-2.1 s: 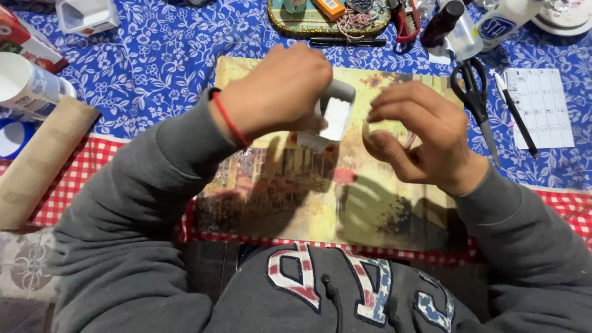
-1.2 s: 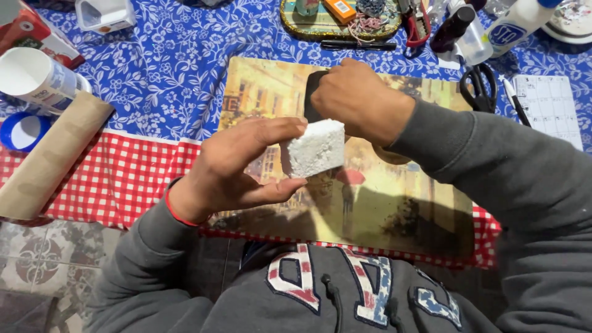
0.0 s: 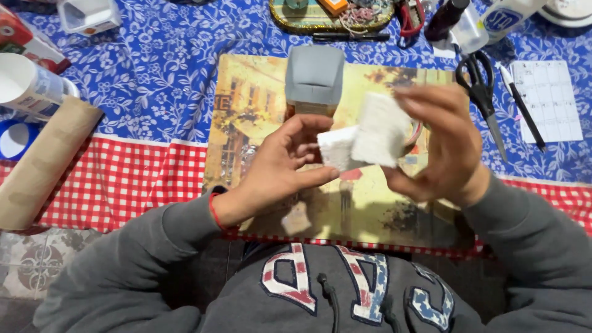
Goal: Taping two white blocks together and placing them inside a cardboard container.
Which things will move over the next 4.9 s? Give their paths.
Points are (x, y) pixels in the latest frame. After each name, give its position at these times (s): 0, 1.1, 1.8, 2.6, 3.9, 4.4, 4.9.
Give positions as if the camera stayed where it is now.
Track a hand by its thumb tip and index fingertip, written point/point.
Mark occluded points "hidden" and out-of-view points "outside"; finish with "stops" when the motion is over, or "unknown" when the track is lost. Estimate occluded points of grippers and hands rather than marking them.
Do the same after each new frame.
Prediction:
white foam block: (339, 149) (367, 155) (376, 158) (382, 153) (365, 124) (376, 156) (372, 137)
white foam block: (381, 130) (407, 166) (419, 174) (431, 159) (431, 128) (459, 129) (410, 143)
left hand: (333, 174)/(333, 128) (384, 178)/(384, 129) (396, 185)/(395, 137) (399, 204)/(406, 123) (394, 170)/(386, 110) (385, 194)/(366, 121) (396, 181)/(390, 109)
right hand: (382, 155)/(408, 101) (389, 194)/(425, 114) (395, 199)/(419, 127) (425, 247)/(464, 97) (443, 167)/(438, 102) (466, 173)/(470, 90) (409, 190)/(407, 117)

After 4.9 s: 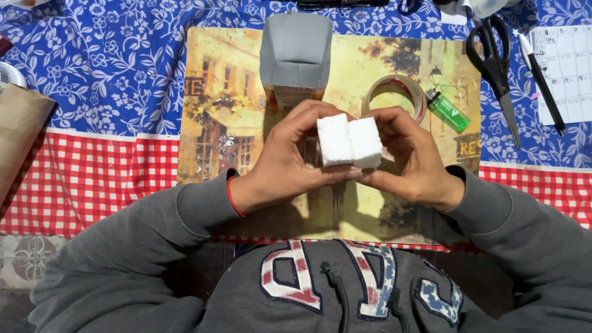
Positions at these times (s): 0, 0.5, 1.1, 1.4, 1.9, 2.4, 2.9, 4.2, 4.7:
white foam block: (335, 141) (338, 138) (339, 155) (334, 139) (336, 155) (335, 159) (334, 160) (312, 127) (315, 128)
white foam block: (365, 142) (368, 138) (369, 152) (363, 141) (365, 158) (363, 162) (362, 163) (342, 120) (344, 123)
left hand: (352, 172)/(346, 121) (351, 171)/(348, 121) (348, 169)/(352, 127) (348, 172)/(349, 129) (350, 166)/(357, 140) (349, 174)/(356, 152) (350, 172)/(355, 149) (332, 127)/(343, 115) (336, 127)/(343, 119)
right hand: (364, 177)/(364, 122) (363, 170)/(375, 120) (363, 164)/(371, 127) (356, 194)/(394, 105) (346, 185)/(353, 129) (351, 187)/(351, 134) (350, 188)/(349, 135) (376, 144)/(369, 110) (363, 141)/(359, 121)

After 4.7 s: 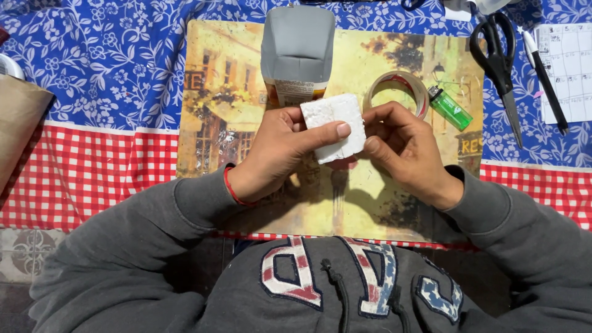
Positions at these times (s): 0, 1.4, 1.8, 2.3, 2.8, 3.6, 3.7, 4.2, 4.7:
white foam block: (319, 130) (332, 140) (331, 141) (328, 147) (319, 149) (309, 161) stops
white foam block: (348, 125) (360, 135) (358, 136) (356, 145) (338, 147) (313, 165) stops
roll of clear packing tape: (396, 98) (396, 98) (396, 98) (396, 98) (390, 106) (370, 143) (367, 157) (344, 192) (363, 215)
left hand: (340, 130)/(346, 122) (351, 163)/(345, 116) (351, 161)/(346, 119) (348, 154)/(342, 120) (340, 168)/(332, 129) (331, 184)/(318, 128) (347, 174)/(337, 100) (329, 180)/(339, 159) (341, 202)/(363, 186)
right hand: (367, 144)/(363, 123) (365, 160)/(361, 133) (362, 161)/(359, 139) (399, 138)/(375, 121) (384, 147)/(391, 128) (397, 157)/(390, 156) (395, 172)/(385, 165) (371, 222)/(361, 220) (368, 217)/(353, 210)

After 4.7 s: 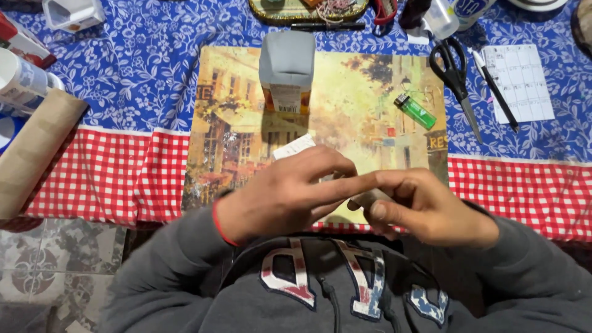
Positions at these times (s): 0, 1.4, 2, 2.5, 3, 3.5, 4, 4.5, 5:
white foam block: (285, 154) (285, 154) (285, 154) (285, 154) (285, 154) (285, 154) (285, 154) (285, 154) (292, 166)
white foam block: (304, 145) (304, 145) (304, 145) (304, 145) (304, 145) (304, 145) (304, 145) (304, 145) (311, 158)
roll of clear packing tape: (368, 197) (372, 204) (368, 197) (368, 198) (369, 198) (383, 196) (374, 176) (374, 157) (366, 164)
left hand: (343, 190)/(367, 170) (341, 197)/(355, 179) (343, 192)/(357, 180) (341, 181)/(356, 168) (341, 179)/(352, 165) (354, 168)/(352, 177) (345, 172)/(335, 177) (335, 154)/(328, 149) (307, 163)/(283, 156)
right hand: (372, 208)/(355, 202) (366, 143)/(356, 161) (367, 139)/(361, 160) (365, 140)/(362, 160) (383, 159)/(363, 152) (434, 170)/(395, 157) (366, 187)/(352, 147) (364, 170)/(362, 168) (358, 172)/(356, 172)

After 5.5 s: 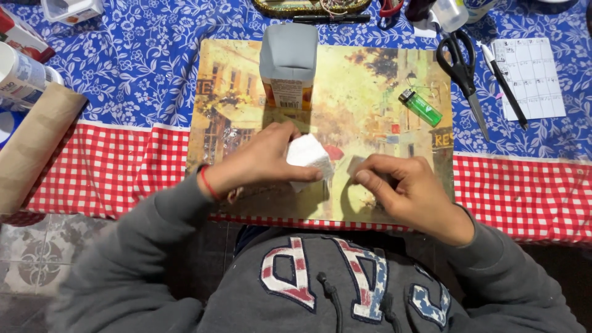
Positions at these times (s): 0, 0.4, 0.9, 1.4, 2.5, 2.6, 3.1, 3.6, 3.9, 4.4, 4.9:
white foam block: (301, 162) (316, 152) (320, 156) (321, 154) (311, 163) (317, 169) (324, 187) (332, 198) (330, 175) (319, 158) (310, 158)
white foam block: (319, 157) (337, 147) (342, 151) (343, 149) (333, 163) (339, 169) (347, 192) (356, 191) (353, 170) (339, 152) (327, 147)
roll of clear packing tape: (364, 168) (364, 168) (373, 159) (373, 162) (385, 161) (385, 165) (380, 178) (394, 190) (381, 202) (368, 204) (363, 190)
left hand: (315, 183)/(294, 153) (333, 176)/(316, 130) (346, 190)/(318, 133) (347, 173)/(319, 125) (301, 160)/(323, 140) (306, 162)/(333, 146) (315, 157)/(359, 170) (322, 145)/(358, 159) (356, 238)/(342, 134) (343, 182)/(330, 128) (329, 170)/(314, 126)
right hand: (358, 176)/(356, 180) (352, 182)/(354, 186) (350, 168)/(360, 176) (355, 173)/(361, 178) (379, 173)/(376, 152) (370, 168)/(367, 151) (370, 193)/(341, 138) (372, 211)/(351, 147) (369, 194)/(359, 120) (351, 183)/(372, 135) (367, 194)/(367, 197)

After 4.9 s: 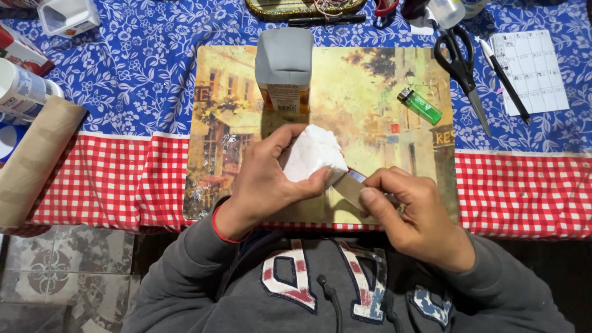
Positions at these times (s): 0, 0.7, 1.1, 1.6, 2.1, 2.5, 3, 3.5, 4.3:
white foam block: (307, 161) (313, 176) (316, 182) (318, 189) (326, 177) (303, 175) (302, 187) (306, 192) (306, 193)
white foam block: (325, 150) (322, 151) (329, 162) (337, 172) (346, 162) (328, 171) (325, 184) (330, 191) (330, 192)
roll of clear packing tape: (362, 191) (385, 169) (378, 156) (373, 157) (381, 156) (378, 175) (398, 158) (383, 166) (367, 172)
left hand: (327, 173)/(312, 129) (311, 188)/(322, 142) (308, 182)/(332, 151) (313, 192)/(339, 160) (322, 202)/(326, 130) (329, 198)/(331, 149) (317, 206)/(337, 156) (310, 203)/(336, 159) (306, 198)/(337, 159)
right hand: (366, 195)/(366, 198) (374, 188)/(390, 186) (361, 171)/(382, 174) (357, 173)/(376, 175) (357, 179)/(370, 158) (372, 199)/(382, 194) (388, 176)/(416, 178) (375, 181)/(403, 188) (357, 188)/(383, 188)

